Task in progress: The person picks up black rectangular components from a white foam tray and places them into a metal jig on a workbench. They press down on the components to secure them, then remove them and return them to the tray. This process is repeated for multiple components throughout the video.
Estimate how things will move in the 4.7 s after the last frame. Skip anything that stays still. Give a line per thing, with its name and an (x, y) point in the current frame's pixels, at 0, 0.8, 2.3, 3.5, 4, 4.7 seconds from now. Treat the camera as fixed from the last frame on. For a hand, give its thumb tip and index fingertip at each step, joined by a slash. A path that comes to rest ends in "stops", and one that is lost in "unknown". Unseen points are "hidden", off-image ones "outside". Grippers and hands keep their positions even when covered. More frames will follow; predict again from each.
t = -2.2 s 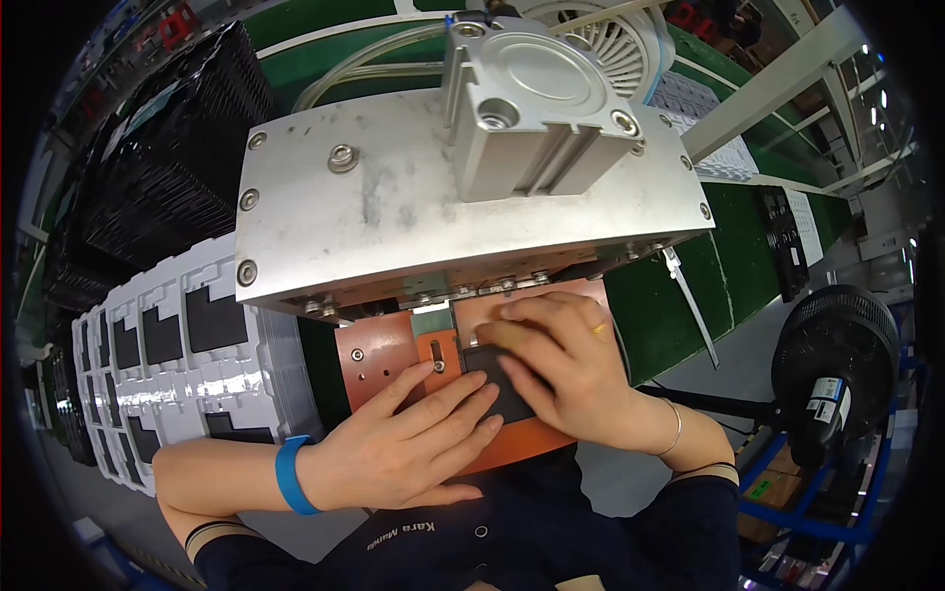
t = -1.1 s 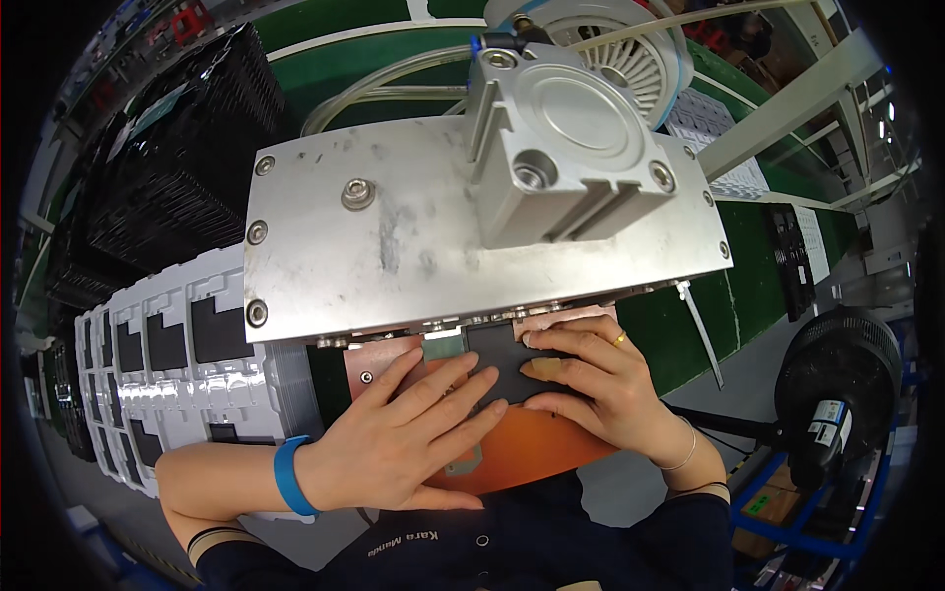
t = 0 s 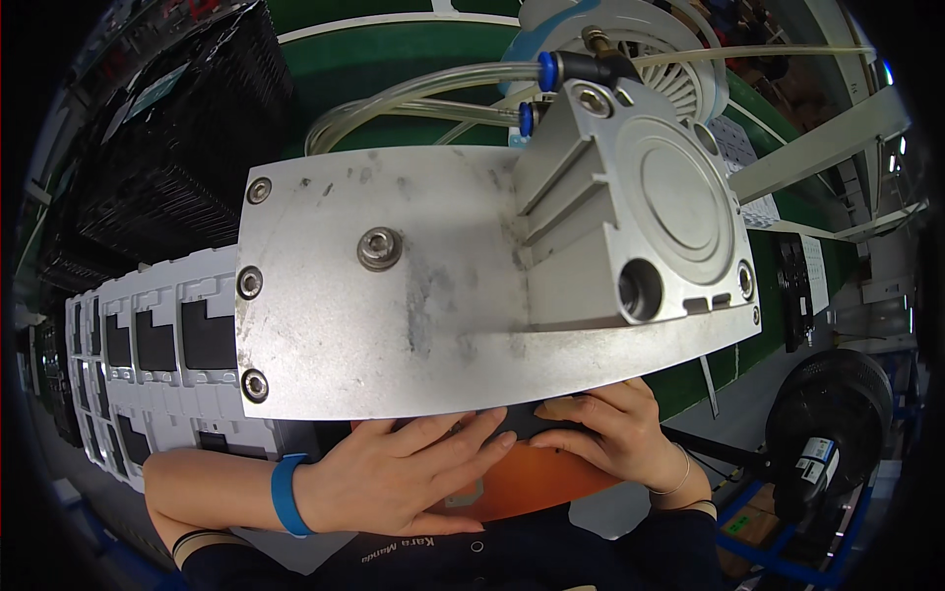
black rectangular component: (524, 420) (525, 424) (410, 530) (173, 447) stops
black rectangular component: (216, 442) (216, 442) (216, 442) (232, 454) (243, 505) (525, 468)
black rectangular component: (131, 439) (131, 439) (131, 439) (141, 452) (141, 446) (186, 394)
left hand: (477, 530)/(502, 441) (477, 529)/(501, 444) (376, 532)/(342, 536) (146, 439)/(137, 443) (132, 407)/(131, 421) (375, 469)/(368, 454)
right hand: (536, 443)/(545, 412) (535, 447)/(548, 418) (506, 394)/(500, 358) (271, 467)/(259, 427) (275, 496)/(257, 464) (538, 427)/(543, 414)

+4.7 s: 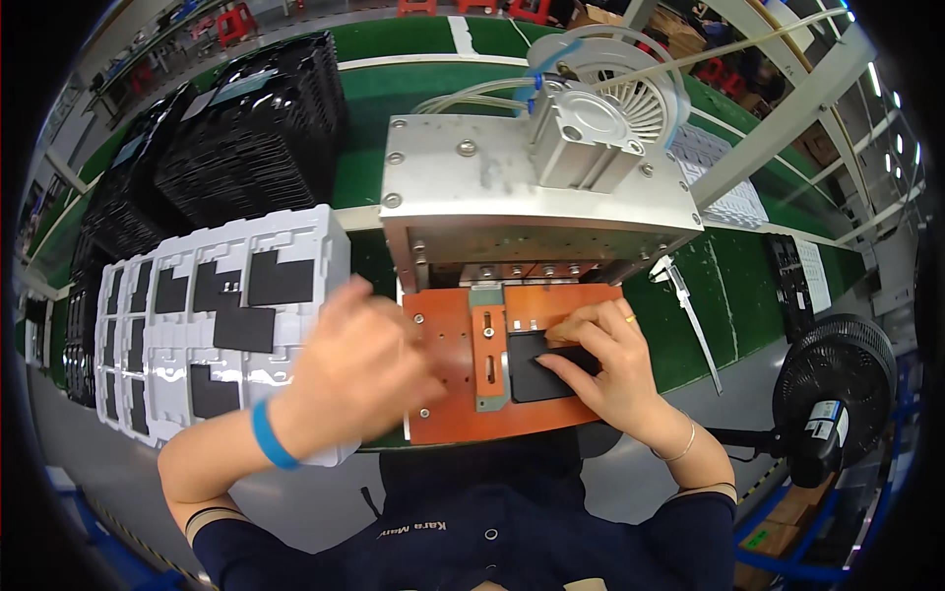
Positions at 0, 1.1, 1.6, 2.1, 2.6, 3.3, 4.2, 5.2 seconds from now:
black rectangular component: (546, 368) (544, 367) (534, 321) (534, 331) (536, 334) (533, 327) (560, 339) (165, 382)
left hand: (418, 383)/(416, 359) (496, 481)/(522, 406) (498, 451)/(521, 363) (503, 449)/(520, 371) (503, 449)/(521, 371) (507, 445)/(521, 369) (499, 394)/(508, 320) (193, 399)/(185, 378)
right hand: (554, 355)/(557, 337) (561, 400)/(562, 357) (553, 366)/(556, 332) (554, 372)/(558, 340) (554, 374)/(562, 344) (554, 370)/(561, 343) (572, 366)/(586, 327) (276, 343)/(261, 315)

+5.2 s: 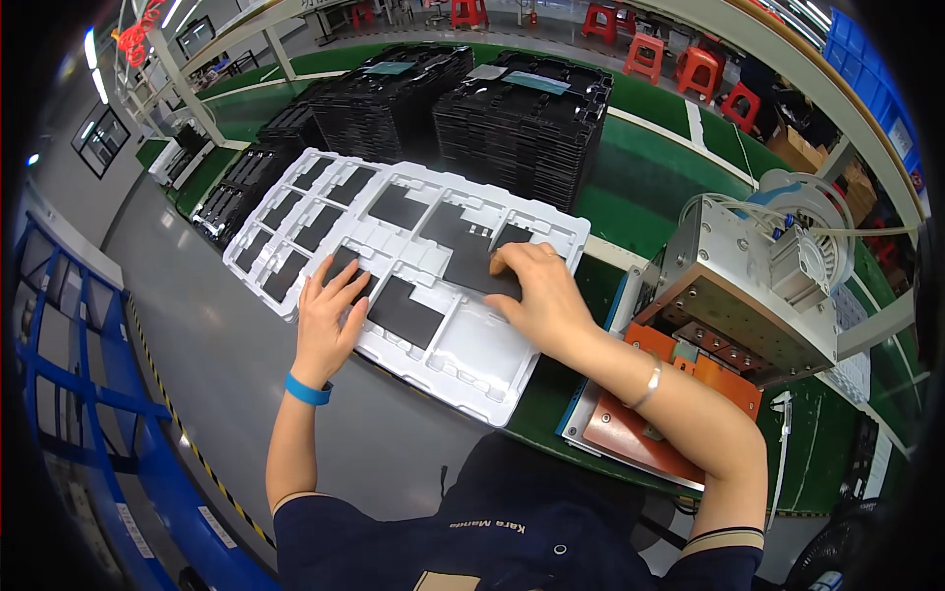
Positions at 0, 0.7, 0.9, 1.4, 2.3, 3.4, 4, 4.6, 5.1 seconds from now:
black rectangular component: (475, 266) (704, 418) (700, 417) (701, 410) (709, 413) (709, 389) (725, 401) (723, 414) (605, 386)
left hand: (364, 302)/(365, 281) (599, 463)/(653, 422) (618, 491)/(668, 444) (615, 491)/(667, 444) (615, 502)/(666, 442) (631, 479)/(671, 425) (660, 435)/(691, 392) (707, 406)/(694, 406) (448, 354)/(444, 351)
right hand: (496, 302)/(501, 273) (694, 443)/(709, 414) (690, 422)/(692, 396) (692, 419)/(693, 389) (686, 461)/(707, 422) (691, 437)/(705, 409) (711, 435)/(727, 412) (724, 433)/(737, 416) (713, 423)/(719, 402)

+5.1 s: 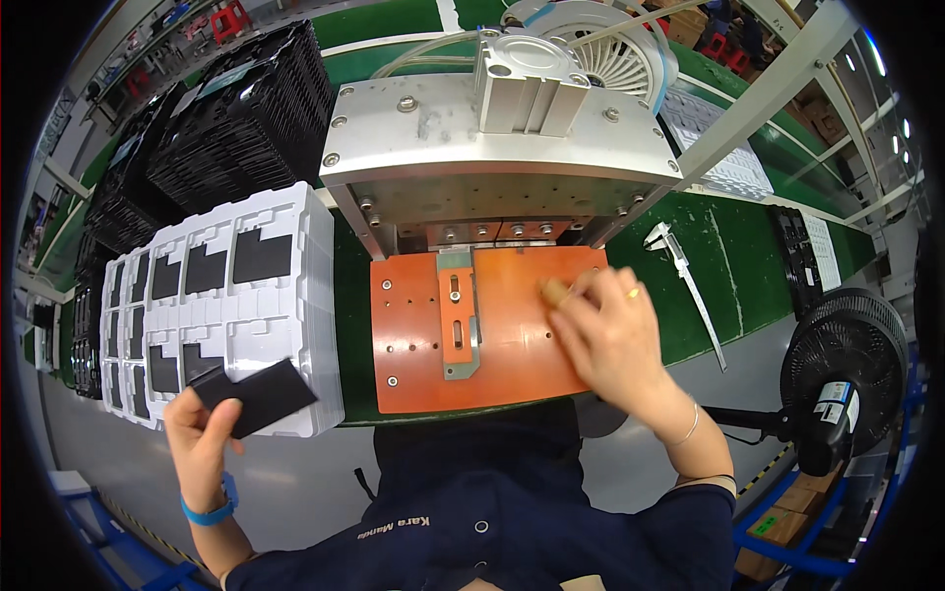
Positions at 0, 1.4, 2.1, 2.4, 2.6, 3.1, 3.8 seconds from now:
black rectangular component: (199, 363) (199, 363) (199, 363) (194, 367) (182, 370) (128, 331) (145, 314)
black rectangular component: (164, 369) (164, 369) (155, 362) (141, 364) (132, 377) (136, 389) (151, 369)
black rectangular component: (258, 397) (171, 490) (222, 419) (184, 461) (134, 500) (103, 311) (101, 314)
white six-pocket tray: (204, 316) (204, 316) (205, 305) (194, 302) (174, 302) (114, 336) (128, 322)
left hand: (231, 396)/(232, 393) (144, 341)/(136, 332) (135, 293)/(147, 300) (118, 287)/(131, 279) (100, 312)/(113, 298) (109, 401)/(109, 398) (141, 393)/(130, 391)
right hand: (558, 313)/(548, 287) outside unknown

